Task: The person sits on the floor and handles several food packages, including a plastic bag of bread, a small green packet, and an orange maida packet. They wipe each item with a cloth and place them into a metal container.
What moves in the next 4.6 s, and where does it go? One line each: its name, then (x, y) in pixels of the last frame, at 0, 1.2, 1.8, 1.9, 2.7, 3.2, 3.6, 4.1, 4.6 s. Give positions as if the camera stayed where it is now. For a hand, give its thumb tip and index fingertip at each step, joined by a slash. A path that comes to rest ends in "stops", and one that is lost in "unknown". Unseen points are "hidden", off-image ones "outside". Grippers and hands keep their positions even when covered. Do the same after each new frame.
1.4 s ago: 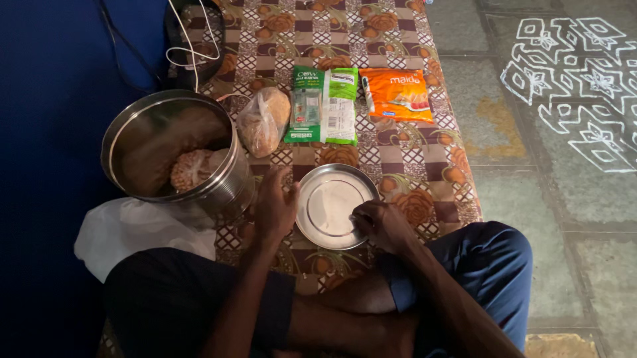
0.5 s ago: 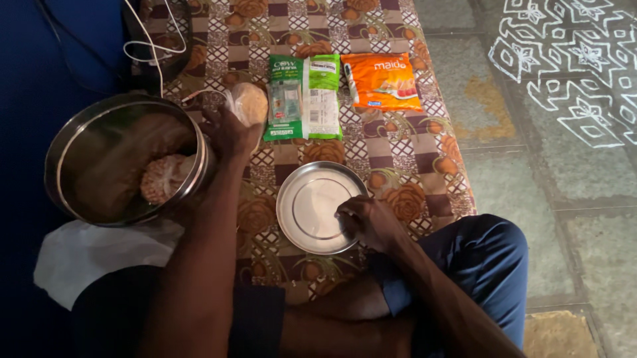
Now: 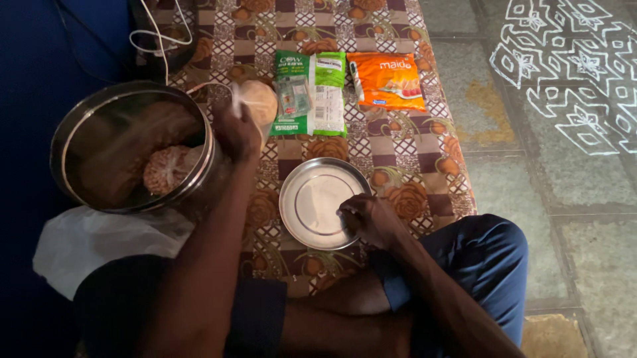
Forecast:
clear plastic bag of bread: (253, 109) (330, 194) (321, 186) (314, 193) (330, 196) (373, 208) (391, 195) (367, 207) (309, 216)
left hand: (244, 106)/(234, 105) (317, 185)/(314, 160) (318, 194)/(313, 153) (322, 195)/(309, 151) (296, 191)/(318, 180) (376, 243)/(366, 183) (358, 229)/(364, 193) (334, 221)/(327, 190) (318, 249)/(290, 214)
right hand: (343, 213)/(342, 211) (367, 188)/(366, 182) (367, 188)/(365, 181) (368, 188)/(365, 184) (332, 236)/(358, 172) (389, 190)/(356, 193) (414, 186)/(377, 183) (382, 207)/(364, 196) (367, 212)/(344, 204)

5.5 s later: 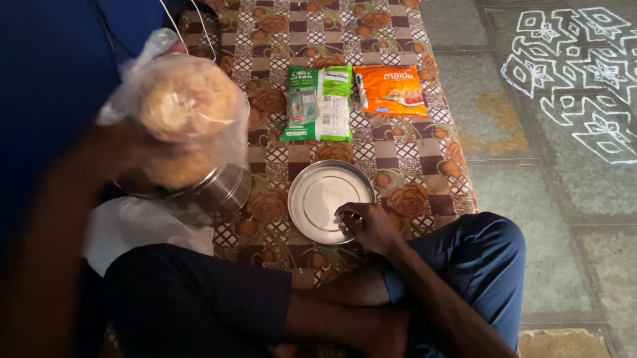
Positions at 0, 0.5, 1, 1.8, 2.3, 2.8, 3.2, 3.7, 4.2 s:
clear plastic bag of bread: (184, 114) (179, 145) (191, 168) (178, 176) (170, 176) stops
left hand: (178, 152)/(178, 143) (165, 166)/(174, 141) (189, 174)/(197, 154) (200, 152)/(201, 137) (302, 207)/(309, 191) (298, 216)/(301, 211) (301, 218)/(303, 212) (301, 208)/(303, 204) (301, 203)/(304, 195)
right hand: (343, 219)/(338, 216) (338, 219)/(333, 215) (337, 217)/(331, 214) (336, 217)/(329, 214) (333, 218)/(325, 216) (331, 218)/(324, 216) (331, 216)/(323, 216) (319, 176)/(317, 163) (310, 133)/(301, 101)

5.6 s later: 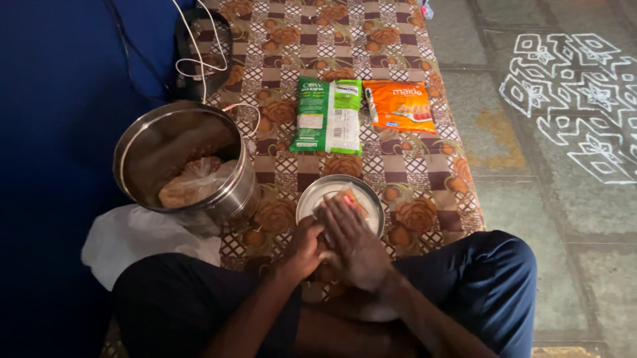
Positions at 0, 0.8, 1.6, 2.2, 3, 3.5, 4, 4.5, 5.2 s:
small green packet with red logo: (346, 204) (334, 218) (330, 223) (352, 228) (336, 203) (338, 216) (340, 206) (329, 216) (357, 222)
left hand: (324, 218)/(334, 216) (334, 219)/(339, 218) (381, 255)/(380, 209) (342, 211)/(340, 210) (320, 208)/(331, 200) (335, 214)/(341, 207) (332, 208)/(339, 202) (371, 246)/(375, 208) (370, 245)/(362, 196)
right hand: (320, 257)/(326, 204) (332, 241)/(338, 194) (362, 232)/(356, 223) (368, 213)/(359, 218) (316, 258)/(319, 206) (332, 240)/(347, 192) (361, 209)/(371, 181) (359, 234)/(353, 222) (361, 223)/(351, 220)

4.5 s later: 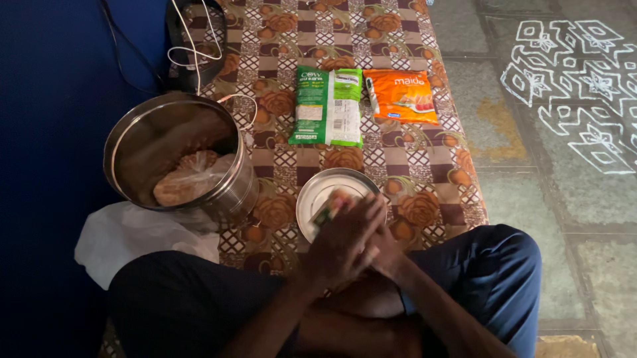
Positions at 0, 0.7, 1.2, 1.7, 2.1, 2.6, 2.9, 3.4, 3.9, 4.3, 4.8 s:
small green packet with red logo: (330, 210) (359, 217) (350, 221) (359, 207) (355, 214) (330, 206) (323, 199) (333, 211) (336, 207) (349, 198) (168, 123)
left hand: (375, 243)/(379, 204) (374, 242)/(366, 191) (351, 219)/(331, 167) (362, 233)/(353, 190) (348, 245)/(333, 206) (324, 199)/(332, 193) (311, 192)/(322, 187) (332, 198)/(335, 198) (325, 195)/(336, 194) (315, 190)/(328, 195) (353, 216)/(353, 201)
right hand: (361, 228)/(355, 216) (363, 218)/(354, 215) (359, 223)/(351, 225) (379, 207)/(360, 209) (312, 263)/(317, 205) (364, 217)/(368, 176) (435, 184)/(361, 181) (355, 217)/(360, 184) (356, 215)/(363, 186) (353, 208)/(354, 190) (187, 139)/(168, 109)

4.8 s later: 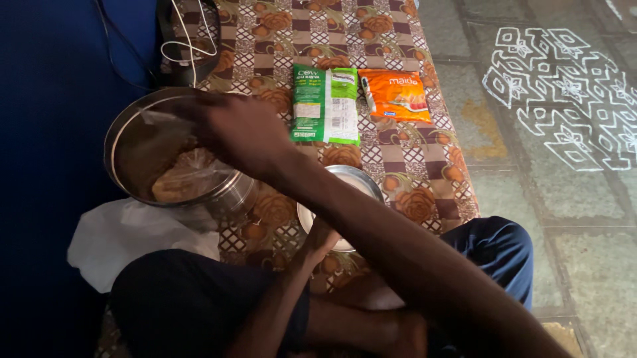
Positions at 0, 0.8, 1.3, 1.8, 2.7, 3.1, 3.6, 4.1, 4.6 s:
small green packet with red logo: (167, 118) (196, 134) (209, 141) stops
orange maida packet: (394, 95) (394, 95) (394, 95) (395, 99) (418, 182) (421, 180) (362, 226) (356, 215) (350, 224)
left hand: (350, 214)/(349, 199) (354, 209)/(358, 205) (349, 194)/(363, 205) (347, 196)/(359, 213) (354, 206)/(360, 220) (359, 212)/(362, 224) (335, 203)/(343, 197) (300, 194)/(324, 183) (310, 190)/(338, 186)
right hand: (193, 134)/(172, 103) (192, 131)/(203, 116) (364, 145)/(369, 117) (377, 138)/(387, 117) (431, 176)/(439, 180) (433, 172)/(431, 175) (383, 215)/(400, 181) (295, 240)/(315, 190) (361, 194)/(374, 165)

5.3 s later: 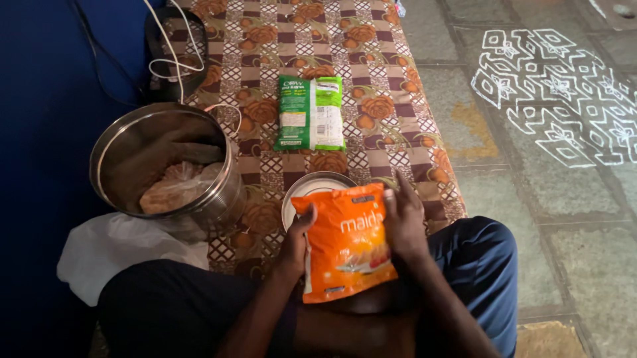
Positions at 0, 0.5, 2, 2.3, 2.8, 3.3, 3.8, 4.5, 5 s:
orange maida packet: (346, 242) (347, 239) (350, 238) (350, 235) (347, 235) (348, 236) (348, 229) (367, 238) (369, 241)
left hand: (311, 210)/(322, 204) (318, 209)/(323, 203) (317, 200)/(317, 207) (316, 200)/(324, 203) (312, 197)/(317, 205) (312, 198)/(316, 206) (339, 201)/(310, 170) (371, 201)/(368, 174) (342, 211)/(340, 214)
right hand: (385, 191)/(390, 176) (368, 209)/(365, 196) (374, 198)/(373, 202) (376, 203)/(375, 207) (365, 212)/(370, 210) (394, 197)/(387, 215) (366, 218)/(363, 221) (382, 225)/(379, 224) (393, 207)/(388, 217)

